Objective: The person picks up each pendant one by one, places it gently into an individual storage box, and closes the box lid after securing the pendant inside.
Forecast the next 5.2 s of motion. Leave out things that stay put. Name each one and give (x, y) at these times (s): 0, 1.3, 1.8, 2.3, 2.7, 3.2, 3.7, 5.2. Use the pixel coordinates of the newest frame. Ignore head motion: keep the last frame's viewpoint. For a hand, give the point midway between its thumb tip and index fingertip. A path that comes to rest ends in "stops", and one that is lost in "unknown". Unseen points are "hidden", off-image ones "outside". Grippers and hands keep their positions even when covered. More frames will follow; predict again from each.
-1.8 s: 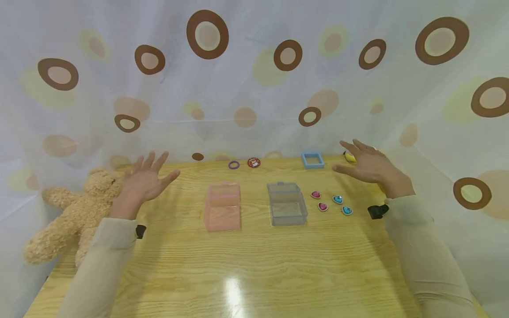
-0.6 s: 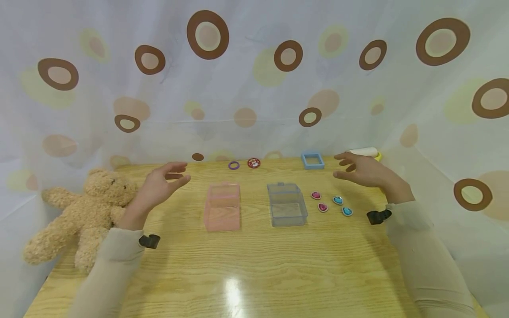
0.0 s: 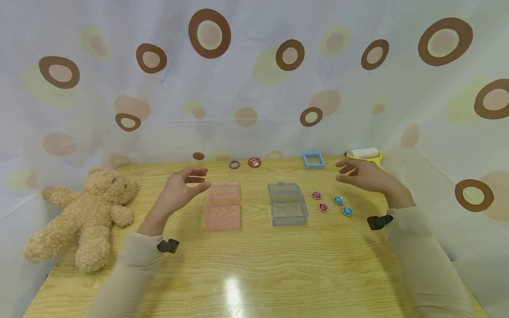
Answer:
blue heart pendant: (339, 201) (339, 201) (339, 201) (339, 201) (338, 199) (339, 199) (338, 199) (309, 193)
left hand: (218, 177) (263, 192) (273, 200) (278, 203) (280, 205) stops
right hand: (338, 172) (340, 184) (341, 190) (340, 195) (339, 198) (339, 199) (340, 199) (311, 193)

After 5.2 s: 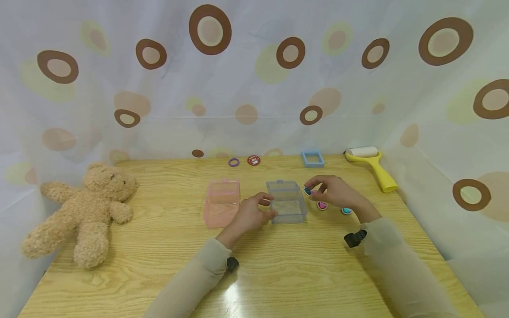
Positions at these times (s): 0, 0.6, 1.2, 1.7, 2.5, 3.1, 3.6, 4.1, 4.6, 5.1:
blue heart pendant: (308, 191) (294, 197) (289, 206) (288, 209) stops
right hand: (310, 191) (298, 197) (293, 206) (294, 205) (304, 195) (323, 193) (337, 198) (344, 201) (345, 206) (345, 208)

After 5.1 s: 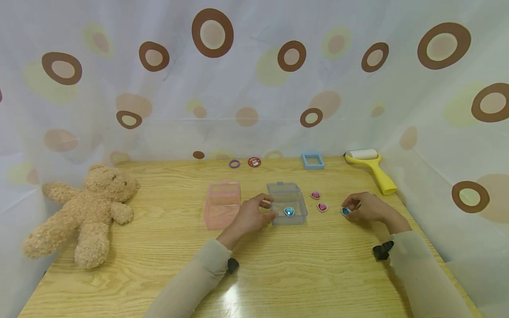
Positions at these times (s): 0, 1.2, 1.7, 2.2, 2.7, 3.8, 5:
blue heart pendant: (345, 211) (344, 211) (343, 211) (342, 211) (341, 211) (320, 196) (291, 201)
right hand: (346, 209) (345, 210) (344, 210) (343, 210) (341, 210) (322, 196) (295, 201)

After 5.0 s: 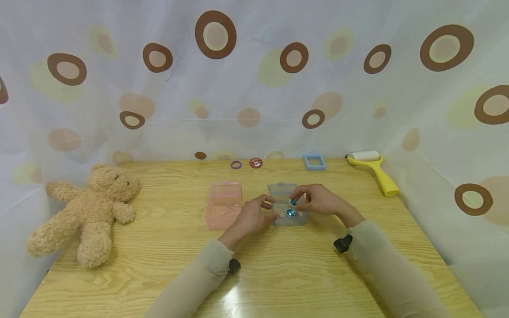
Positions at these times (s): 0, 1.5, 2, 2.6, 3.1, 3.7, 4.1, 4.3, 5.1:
left hand: (282, 205) (277, 204) (264, 201) (240, 201) (224, 197) (220, 201) (221, 203) stops
right hand: (297, 202) (297, 202) (304, 194) (311, 189) (315, 189) (320, 190) (319, 194) (319, 195) (316, 191)

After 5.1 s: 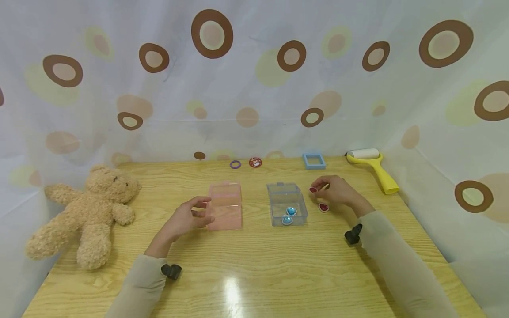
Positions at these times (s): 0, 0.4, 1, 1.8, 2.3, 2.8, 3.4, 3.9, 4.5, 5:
pink heart pendant: (313, 190) (307, 186) (292, 187) (265, 192) (250, 198) (238, 202) (232, 208) (228, 211) stops
right hand: (316, 190) (310, 187) (295, 188) (269, 192) (255, 198) (244, 203) (238, 209) (235, 212) (235, 211) (237, 206)

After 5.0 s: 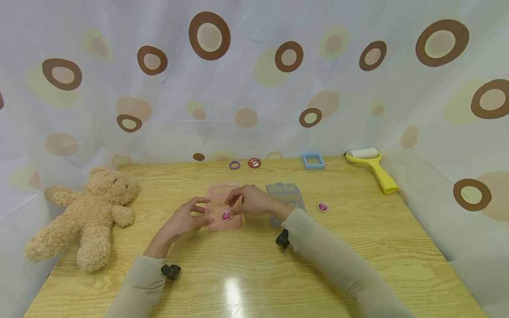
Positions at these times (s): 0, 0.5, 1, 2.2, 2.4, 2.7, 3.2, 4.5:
pink heart pendant: (323, 207) (323, 207) (323, 207) (323, 207) (323, 207) (323, 207) (322, 206) (317, 197)
right hand: (236, 207) (245, 201) (262, 195) (309, 187) (315, 191) (320, 197) (324, 204) (320, 197)

